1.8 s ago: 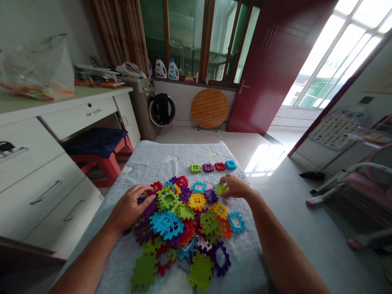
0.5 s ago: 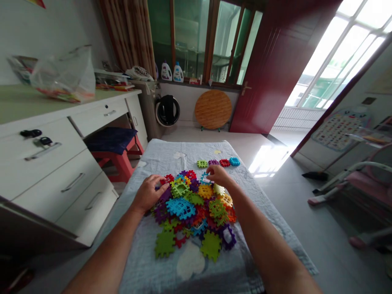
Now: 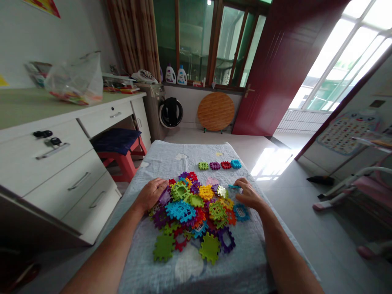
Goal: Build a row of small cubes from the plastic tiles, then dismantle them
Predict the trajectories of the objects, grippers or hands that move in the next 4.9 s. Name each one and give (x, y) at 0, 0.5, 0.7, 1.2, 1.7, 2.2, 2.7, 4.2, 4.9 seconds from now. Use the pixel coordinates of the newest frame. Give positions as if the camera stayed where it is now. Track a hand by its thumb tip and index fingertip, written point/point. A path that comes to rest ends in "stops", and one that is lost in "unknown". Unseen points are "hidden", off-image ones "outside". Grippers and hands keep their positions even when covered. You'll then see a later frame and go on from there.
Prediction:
light blue frame tile: (233, 189) (236, 184) (236, 186) (236, 187) (241, 186) (244, 209) (243, 191) (241, 196) (239, 192)
light blue frame tile: (241, 212) (241, 212) (241, 212) (241, 212) (241, 212) (242, 213) (242, 193) (240, 198) (239, 193)
left hand: (169, 182)/(170, 188) (195, 175)/(193, 175) (196, 177)/(194, 179) (198, 180)/(196, 182) (181, 180)/(179, 177) (159, 185)/(158, 183) (159, 186)/(158, 184) (161, 188)/(158, 184) (164, 188)/(164, 186)
right hand: (239, 195)/(234, 189) (240, 190)/(237, 187) (239, 190)/(236, 186) (240, 194)/(234, 188) (242, 193)/(237, 179) (250, 222)/(236, 206) (242, 198)/(241, 187) (239, 204)/(237, 193) (235, 199)/(237, 187)

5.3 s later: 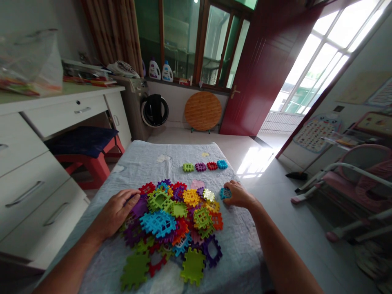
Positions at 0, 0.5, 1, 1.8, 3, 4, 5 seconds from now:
light blue frame tile: (225, 194) (222, 163) stops
light blue frame tile: (225, 195) (222, 165) (222, 165) hidden hidden hidden hidden
left hand: (139, 197)/(141, 194) (139, 199)/(141, 194) (140, 199)/(141, 195) (142, 198)/(142, 194) (144, 192)/(146, 188) (147, 187)/(150, 185) (157, 196)/(161, 194)
right hand: (226, 201)/(223, 190) (225, 167)/(221, 158) (224, 168)/(219, 159) (209, 188)/(205, 182) (214, 183)/(211, 182) stops

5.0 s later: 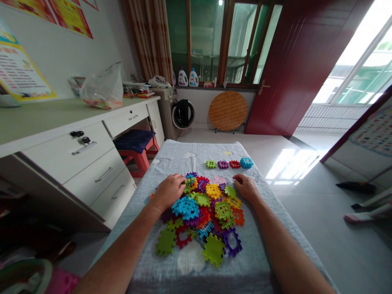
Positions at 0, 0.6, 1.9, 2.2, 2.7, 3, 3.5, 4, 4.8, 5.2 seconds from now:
lime green frame tile: (189, 185) (200, 197) (200, 197) (200, 194) (200, 194) (201, 196) (200, 197) (206, 176) (210, 162) (211, 163)
left hand: (184, 184)/(188, 184) (181, 194)/(191, 185) (183, 182)/(185, 182) (173, 182)/(175, 182) (170, 181)/(173, 181) stops
right hand: (236, 182)/(233, 180) (236, 182)/(233, 180) (223, 186)/(218, 180) (205, 205)/(192, 191) (209, 196)/(194, 188) (207, 201)/(193, 190) (205, 204)/(191, 193) (210, 184)/(203, 173) (211, 168)/(210, 160) (213, 166)/(211, 154)

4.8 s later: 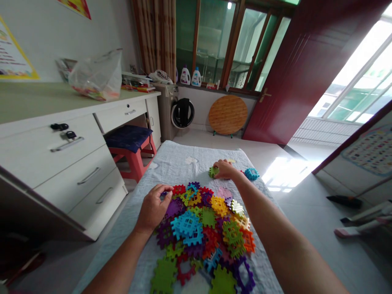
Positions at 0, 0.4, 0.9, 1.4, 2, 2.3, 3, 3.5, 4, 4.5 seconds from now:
lime green window tile: (232, 232) (232, 232) (232, 232) (232, 232) (232, 232) (232, 232) (231, 221) (230, 220) (229, 221) (214, 214)
left hand: (171, 192)/(173, 191) (172, 192)/(173, 191) (182, 215)/(180, 199) (185, 274)/(187, 229) outside/(240, 273) (239, 293)/(250, 285) (233, 280)/(244, 260) (178, 188)/(174, 183) (175, 193)/(175, 191) (171, 193)/(170, 191)
right hand: (215, 178)/(213, 168) (218, 176)/(215, 162) (236, 203)/(235, 195) (233, 204)/(232, 197) (230, 203)/(229, 196) (232, 202)/(230, 196) (231, 215)/(229, 211) (230, 228)/(227, 213) (230, 221)/(227, 214) (232, 214)/(228, 209)

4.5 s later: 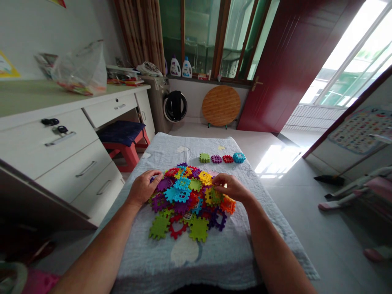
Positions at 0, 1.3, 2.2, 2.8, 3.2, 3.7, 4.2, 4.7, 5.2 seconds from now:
yellow window tile: (206, 178) (217, 167) (220, 172) (211, 171) (222, 170) (220, 171) (221, 172) (220, 168) (192, 155)
right hand: (216, 188)/(213, 185) (219, 166)/(218, 164) (217, 177)/(216, 181) (214, 171)/(214, 176) (226, 167)/(227, 166) (218, 174)/(221, 169) (220, 175)/(224, 169) (218, 174)/(222, 168) (192, 161)/(191, 152)

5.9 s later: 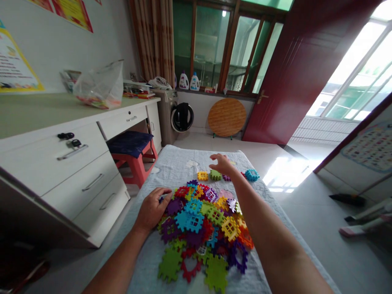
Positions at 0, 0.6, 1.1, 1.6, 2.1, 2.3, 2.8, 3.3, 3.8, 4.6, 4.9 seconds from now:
purple window tile: (211, 195) (211, 195) (211, 195) (215, 196) (228, 191) (227, 196) hidden hidden hidden hidden hidden
solid purple tile: hidden hidden hidden hidden (206, 199) (206, 199) (208, 199) (232, 189) (228, 194) (210, 197) (210, 196)
left hand: (172, 193)/(173, 193) (193, 185)/(196, 184) (198, 190)/(203, 190) (208, 213)/(217, 211) (183, 192)/(184, 189) (175, 193)/(173, 192) (181, 196)/(180, 195) (179, 195)/(178, 194) (178, 195)/(177, 194) (196, 202)/(197, 192) (209, 205)/(211, 188)
right hand: (211, 166)/(210, 158) (234, 194)/(230, 190) (232, 194)/(229, 190) (215, 202)/(214, 198) (230, 189)/(228, 183) (229, 192)/(228, 189) (213, 207)/(203, 195) (230, 191)/(230, 184) (226, 199)/(226, 191) (215, 205)/(210, 190) (212, 204)/(208, 188)

